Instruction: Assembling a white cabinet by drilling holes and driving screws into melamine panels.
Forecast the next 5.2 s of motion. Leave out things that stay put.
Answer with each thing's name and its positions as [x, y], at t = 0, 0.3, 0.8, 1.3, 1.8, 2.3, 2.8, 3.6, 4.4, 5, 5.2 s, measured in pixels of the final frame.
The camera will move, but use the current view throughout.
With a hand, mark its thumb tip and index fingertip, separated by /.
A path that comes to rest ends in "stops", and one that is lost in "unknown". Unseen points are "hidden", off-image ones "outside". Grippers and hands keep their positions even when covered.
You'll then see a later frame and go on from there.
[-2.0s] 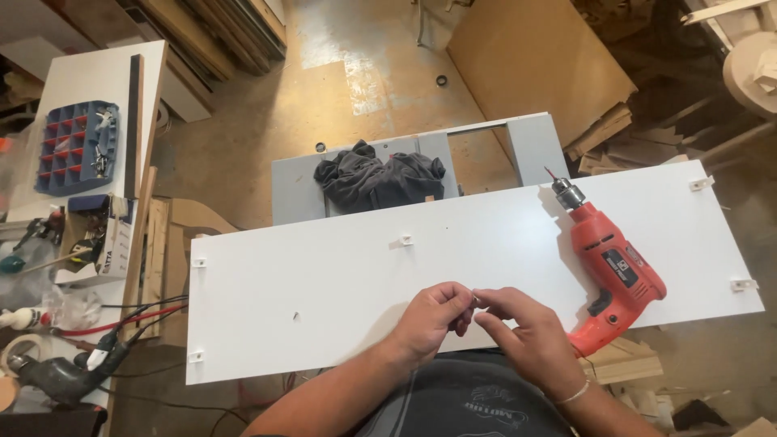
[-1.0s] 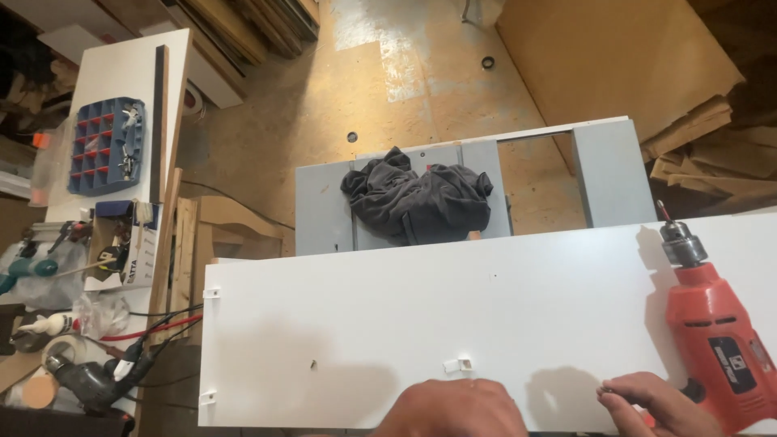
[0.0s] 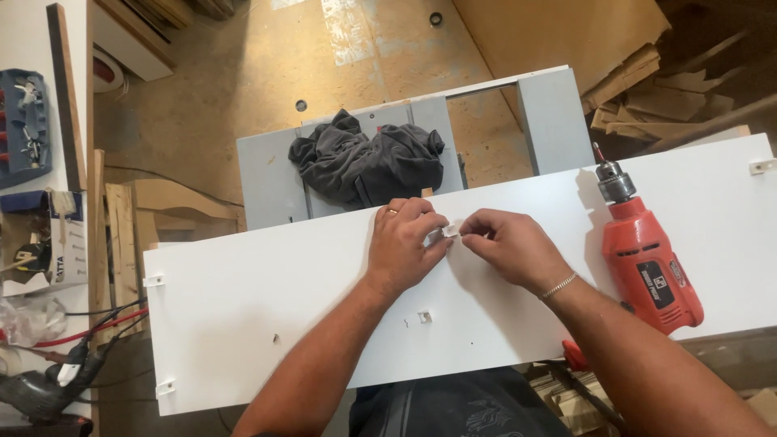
red electric drill: [646, 267] [646, 267] [646, 267] [646, 267] [646, 267] [645, 270] [662, 253] [544, 248] [526, 247] [521, 228] [517, 233]
left hand: [442, 239]/[442, 226] [441, 238]/[440, 227] [440, 236]/[437, 229] [441, 236]/[438, 228] [440, 236]/[437, 227] [444, 238]/[441, 224] [441, 239]/[435, 229] [440, 239]/[434, 234] [434, 238]/[431, 237] stops
right hand: [468, 238]/[463, 231] [460, 234]/[455, 227] [454, 232]/[453, 230] [453, 229]/[457, 226] [574, 270]/[594, 265] [631, 319]/[643, 324] [677, 302]/[652, 288] [581, 319]/[579, 225] [564, 314]/[552, 219] [553, 290]/[546, 193] [550, 293]/[543, 197]

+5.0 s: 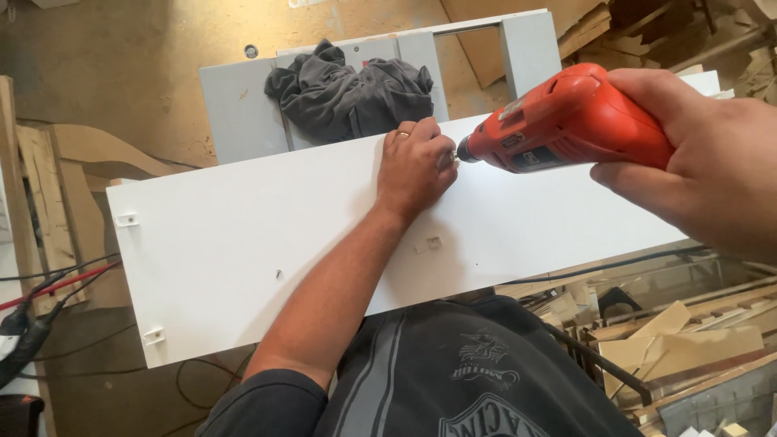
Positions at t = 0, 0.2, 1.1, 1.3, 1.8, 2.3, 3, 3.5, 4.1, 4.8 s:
red electric drill: [565, 121] [563, 126] [562, 122] [562, 125] [563, 121] [561, 120] [560, 127] [560, 130] [578, 121] [591, 136]
right hand: [608, 169]/[599, 78] [604, 172]/[594, 84] [602, 170]/[586, 77] [598, 172]/[580, 84] [602, 163]/[584, 74] [597, 166]/[587, 72] [599, 170]/[585, 81] [601, 171]/[586, 85] [607, 166]/[607, 61] [619, 188]/[625, 89]

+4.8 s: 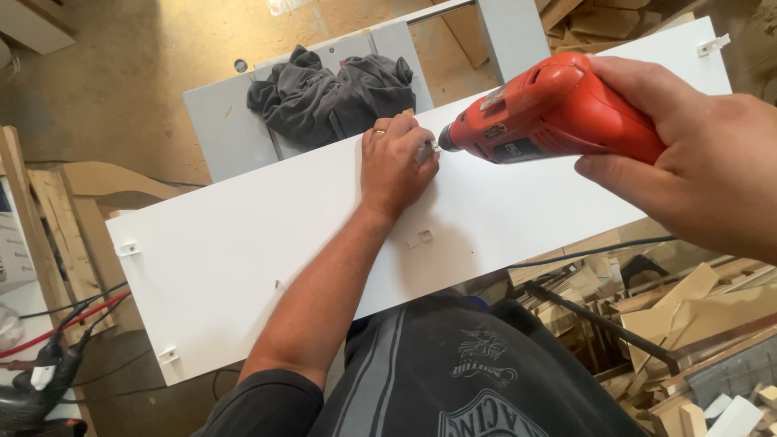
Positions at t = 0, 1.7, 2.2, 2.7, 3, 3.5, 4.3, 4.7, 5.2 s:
red electric drill: [549, 115] hidden hidden hidden [611, 149] [612, 154] stops
small white plastic bracket: [422, 237] [422, 237] [422, 237] [422, 237] [422, 237] [422, 237] [440, 306] [459, 257] [476, 256]
left hand: [430, 156]/[427, 150] [435, 149]/[433, 141] [425, 228]/[413, 210] [290, 286]/[283, 281] [282, 291]/[290, 293] [399, 354]/[399, 356] [384, 392]/[390, 388] [393, 379]/[399, 376] [482, 283]/[481, 281]

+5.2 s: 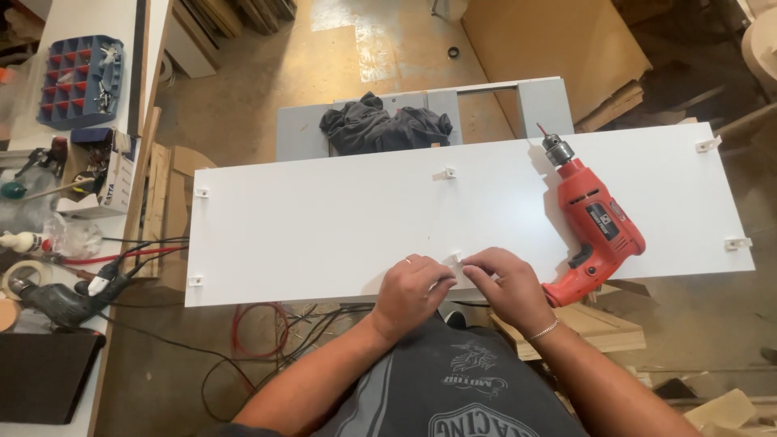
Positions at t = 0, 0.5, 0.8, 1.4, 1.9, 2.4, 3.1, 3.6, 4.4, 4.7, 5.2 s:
red electric drill: [595, 216] [595, 216] [595, 216] [595, 216] [595, 216] [594, 217] [622, 208] [600, 292] [578, 294] [539, 255] [528, 226]
small metal screw: hidden [470, 272] [467, 256] [464, 259] [460, 265] [460, 265] [460, 265] [460, 265] [460, 265] hidden hidden
left hand: [453, 278]/[452, 275] [473, 278]/[466, 278] [459, 266]/[451, 246] [461, 264]/[459, 256] [458, 272]/[454, 265] [458, 264]/[456, 258] [457, 271]/[455, 265] [455, 274]/[455, 267] [454, 276]/[456, 271] [453, 268]/[456, 266] [460, 271]/[457, 267]
right hand: [464, 266]/[461, 260] [469, 276]/[473, 280] [470, 258]/[473, 260] [466, 260]/[472, 258] [593, 250]/[590, 252] [602, 260]/[622, 256] [640, 245]/[619, 239] [653, 350]/[643, 312] [630, 349]/[617, 284] [579, 309]/[563, 231] [586, 266]/[564, 235]

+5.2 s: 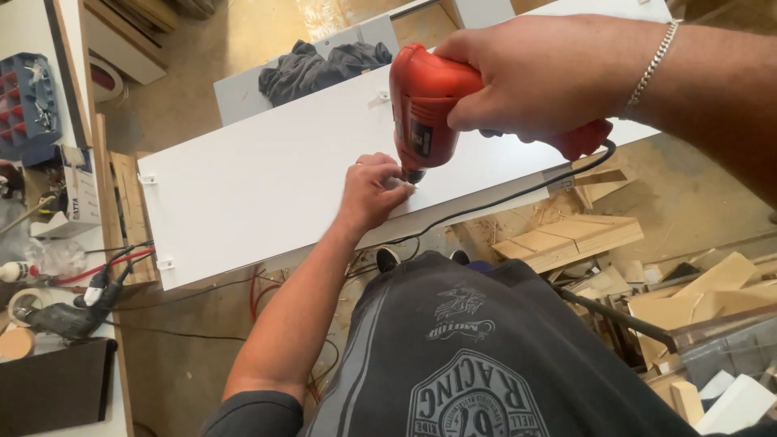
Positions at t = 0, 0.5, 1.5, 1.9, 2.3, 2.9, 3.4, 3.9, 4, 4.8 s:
red electric drill: [431, 103] [430, 118] [408, 145] [412, 144] [415, 145] [416, 149] [411, 152] [411, 155] [412, 152] [416, 149]
left hand: [410, 188]/[407, 184] [412, 189]/[409, 183] [405, 192]/[402, 192] [402, 190]/[403, 195] [397, 191]/[399, 195] stops
right hand: [470, 114]/[455, 95] [462, 134]/[444, 94] [429, 175]/[419, 115] [432, 174]/[433, 116] [439, 178]/[431, 119] [446, 179]/[430, 118] [443, 183]/[424, 121] [443, 183]/[421, 125] [442, 181]/[425, 125] [448, 178]/[432, 121]

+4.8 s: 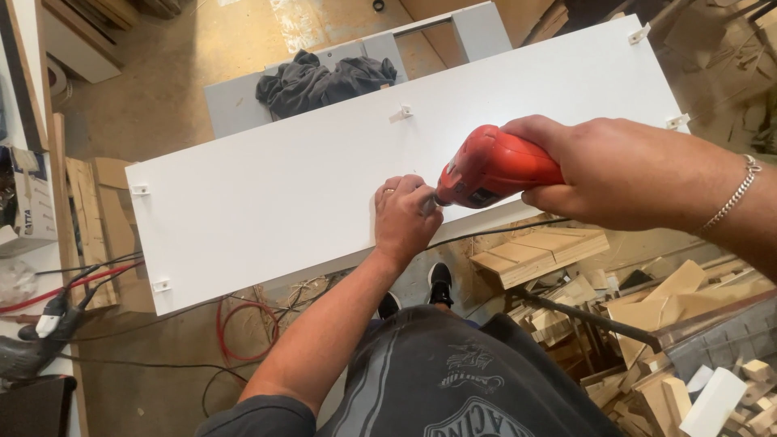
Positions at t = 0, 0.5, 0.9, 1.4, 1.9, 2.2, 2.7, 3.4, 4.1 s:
red electric drill: [492, 166] [490, 173] [491, 178] [588, 116] [599, 133] [597, 132] [598, 164] [537, 179] [508, 178]
left hand: [429, 207]/[435, 204] [427, 208]/[435, 205] [430, 204]/[434, 205] [440, 208]/[434, 200] [441, 203]/[437, 201] [440, 206]/[438, 202] [441, 206]/[439, 203] [443, 213]/[438, 201] [436, 212]/[437, 209]
right hand: [540, 196]/[509, 141] [541, 194]/[500, 141] [541, 203]/[496, 145] [647, 144]/[641, 75] [640, 161]/[635, 134] [639, 159]/[633, 128] [660, 194]/[652, 143] [592, 214]/[576, 144] [552, 206]/[515, 136]

